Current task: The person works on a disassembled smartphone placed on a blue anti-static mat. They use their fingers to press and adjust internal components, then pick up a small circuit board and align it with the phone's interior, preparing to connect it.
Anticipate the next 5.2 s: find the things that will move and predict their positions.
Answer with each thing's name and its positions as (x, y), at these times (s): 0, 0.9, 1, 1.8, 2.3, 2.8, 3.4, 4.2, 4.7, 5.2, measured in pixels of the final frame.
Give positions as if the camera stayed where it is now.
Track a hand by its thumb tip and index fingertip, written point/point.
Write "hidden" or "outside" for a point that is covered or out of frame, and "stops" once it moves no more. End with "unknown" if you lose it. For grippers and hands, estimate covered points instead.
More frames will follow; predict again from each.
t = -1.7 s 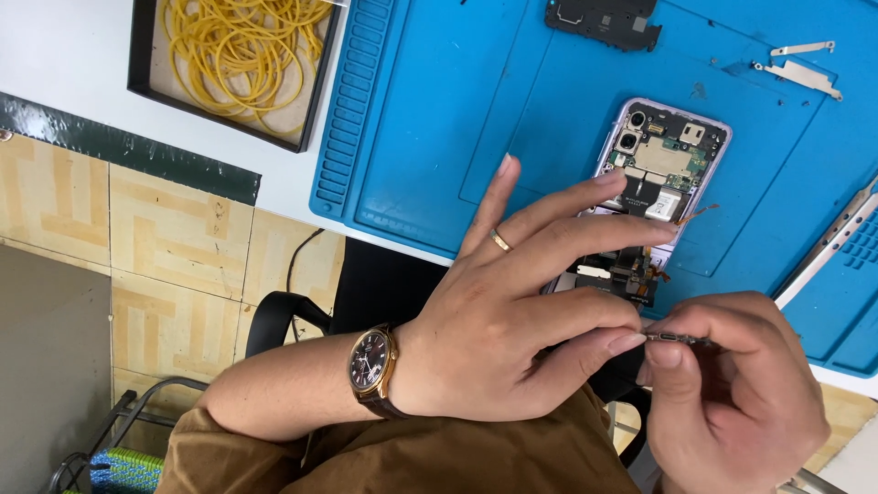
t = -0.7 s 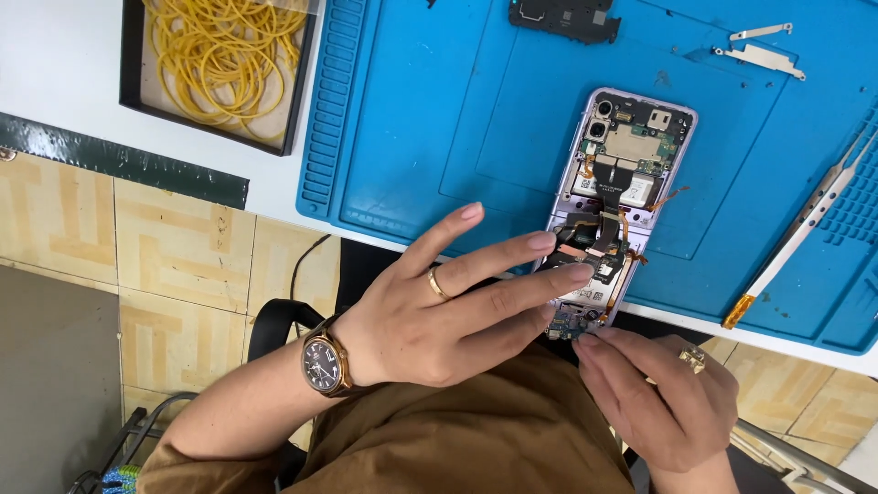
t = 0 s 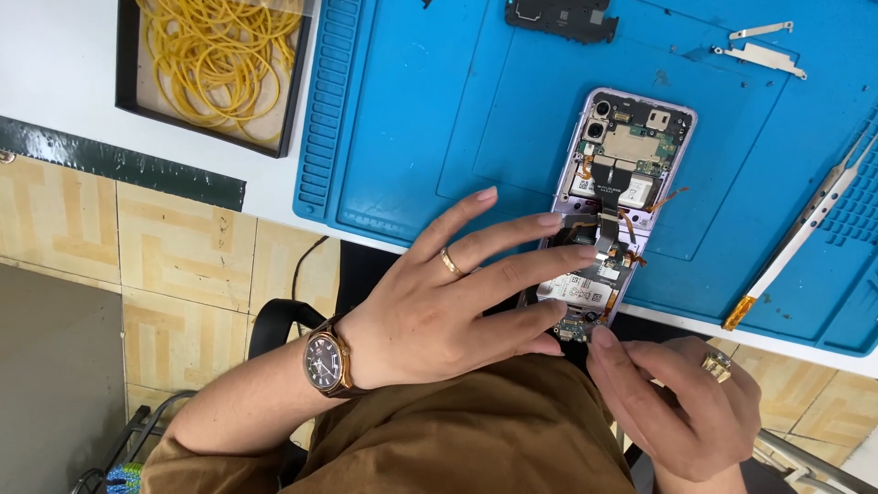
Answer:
left hand: (570, 339)/(545, 318) (566, 341)/(533, 317) (564, 337)/(528, 319) (558, 306)/(530, 314) (560, 299)/(532, 304) (569, 332)/(526, 317) (561, 335)/(568, 309) (559, 347)/(534, 320) (563, 333)/(531, 313) (543, 316)/(521, 298)
right hand: (602, 332)/(601, 339) (582, 344)/(601, 333) (581, 343)/(606, 330) (584, 336)/(598, 321) (583, 336)/(598, 318) (582, 343)/(599, 322) (596, 357)/(596, 339) (598, 339)/(600, 324) (589, 332)/(601, 310) (591, 335)/(604, 320)

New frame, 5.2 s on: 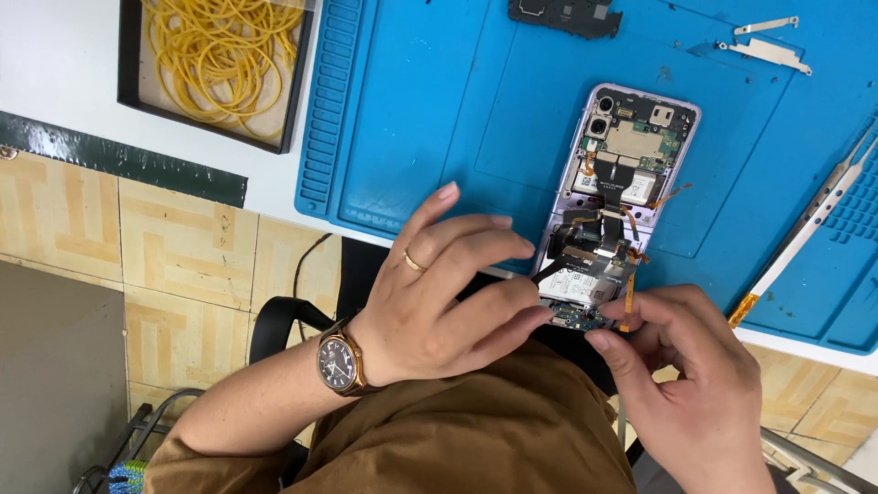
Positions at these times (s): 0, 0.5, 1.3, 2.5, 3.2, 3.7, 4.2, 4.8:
left hand: (551, 310)/(528, 291) (547, 297)/(521, 283) (560, 304)/(526, 298) (586, 292)/(618, 143) (585, 288)/(603, 141) stops
right hand: (597, 330)/(611, 314) (599, 326)/(611, 311) (599, 324)/(622, 321) (616, 323)/(618, 326) (567, 335)/(590, 316) (573, 334)/(582, 325) (569, 322)/(600, 314) (577, 327)/(602, 312)

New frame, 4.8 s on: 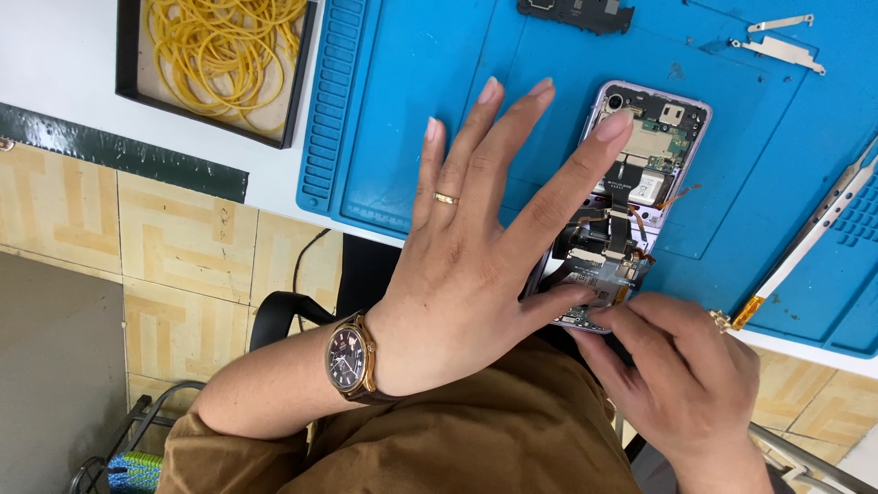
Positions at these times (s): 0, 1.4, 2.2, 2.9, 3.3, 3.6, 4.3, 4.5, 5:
left hand: (590, 288)/(609, 140) (602, 287)/(617, 161) (568, 309)/(574, 301) (565, 308)/(570, 305) (560, 312)/(569, 306) (560, 310)/(566, 306) (571, 313)/(566, 310) (570, 311)/(565, 309) (561, 310)/(565, 304)
right hand: (578, 327)/(604, 312) (584, 329)/(598, 329) (580, 326)/(611, 326) (610, 332)/(616, 315) (615, 319)/(626, 318) (617, 326)/(619, 322) (585, 326)/(606, 320) (593, 331)/(605, 317) (581, 321)/(583, 314)

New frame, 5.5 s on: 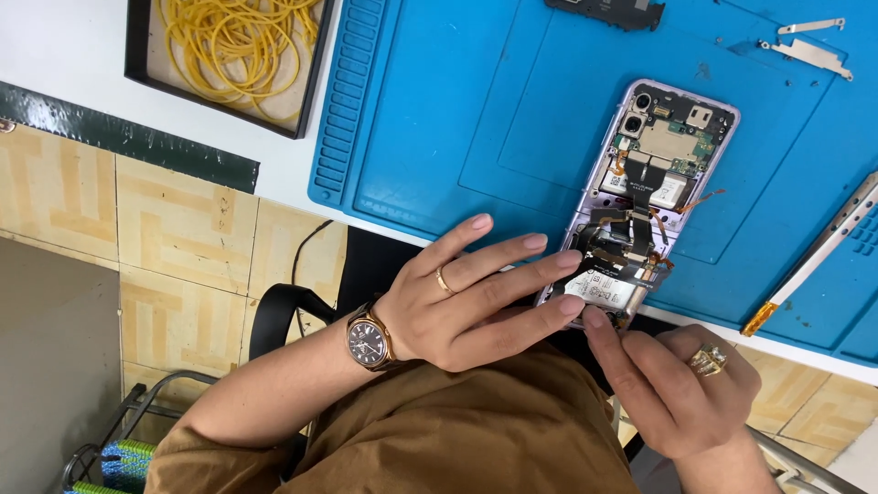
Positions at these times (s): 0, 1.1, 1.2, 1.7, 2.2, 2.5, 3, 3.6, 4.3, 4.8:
left hand: (560, 319)/(576, 300) (565, 316)/(577, 312) (568, 332)/(582, 315) (564, 343)/(561, 274) (616, 329)/(605, 263) (618, 327)/(607, 276) (608, 300)/(631, 263) (610, 315)/(623, 241) (624, 341)/(634, 232) (621, 344)/(630, 239)
right hand: (604, 321)/(592, 317) (610, 330)/(620, 328) (616, 323)/(622, 327) (681, 339)/(686, 310) (626, 299)/(642, 280) (647, 316)/(678, 293) (636, 285)/(614, 279) (637, 292)/(634, 283) (633, 280)/(639, 279) (688, 335)/(689, 300)

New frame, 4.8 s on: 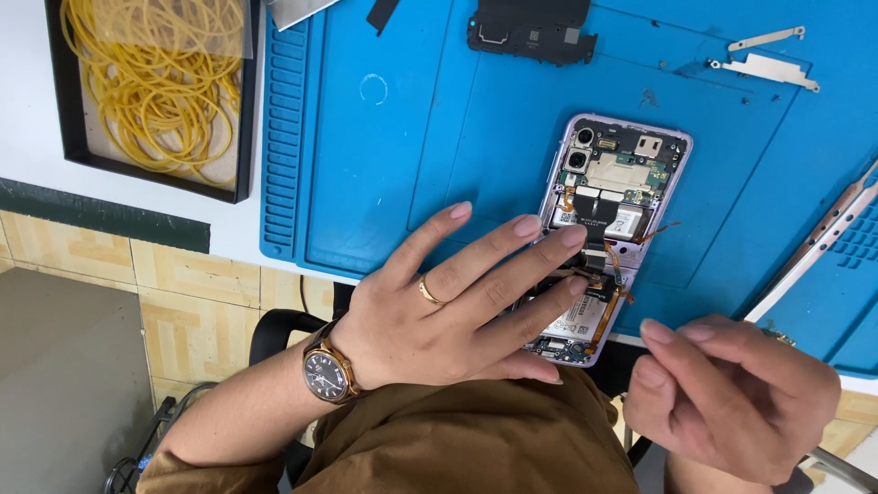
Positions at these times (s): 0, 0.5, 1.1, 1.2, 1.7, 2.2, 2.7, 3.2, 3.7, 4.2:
left hand: (572, 389)/(580, 276) (570, 389)/(585, 277) (571, 391)/(581, 269) (569, 389)/(577, 269) (562, 385)/(573, 268) (558, 386)/(572, 269) (560, 389)/(575, 272) (562, 398)/(578, 288) (547, 416)/(564, 319) (553, 402)/(568, 310)
right hand: (657, 362)/(658, 323) (624, 299)/(630, 289) (620, 283)/(632, 278) (617, 287)/(630, 277) (617, 278)/(632, 280) (612, 277)/(628, 280) (603, 271)/(624, 287) (620, 290)/(636, 303) (674, 250)/(688, 235) (683, 224)/(695, 210)

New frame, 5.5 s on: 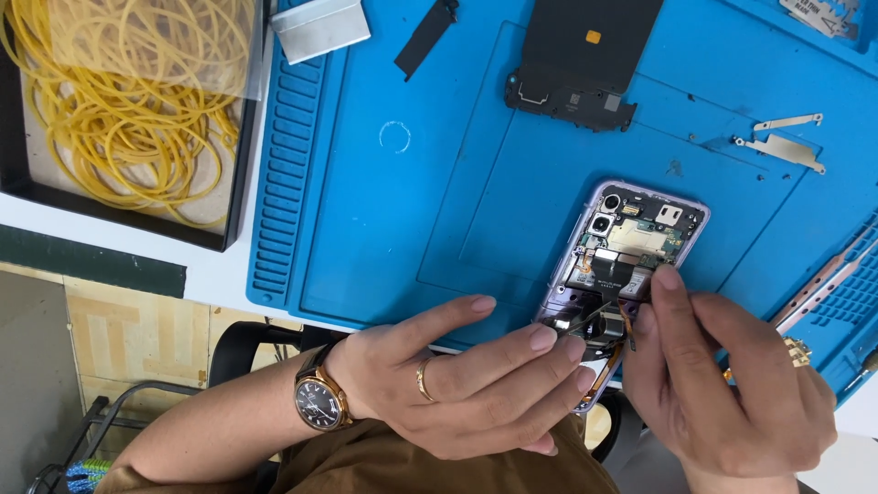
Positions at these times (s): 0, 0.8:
left hand: (560, 462)/(588, 375) outside/(580, 414)

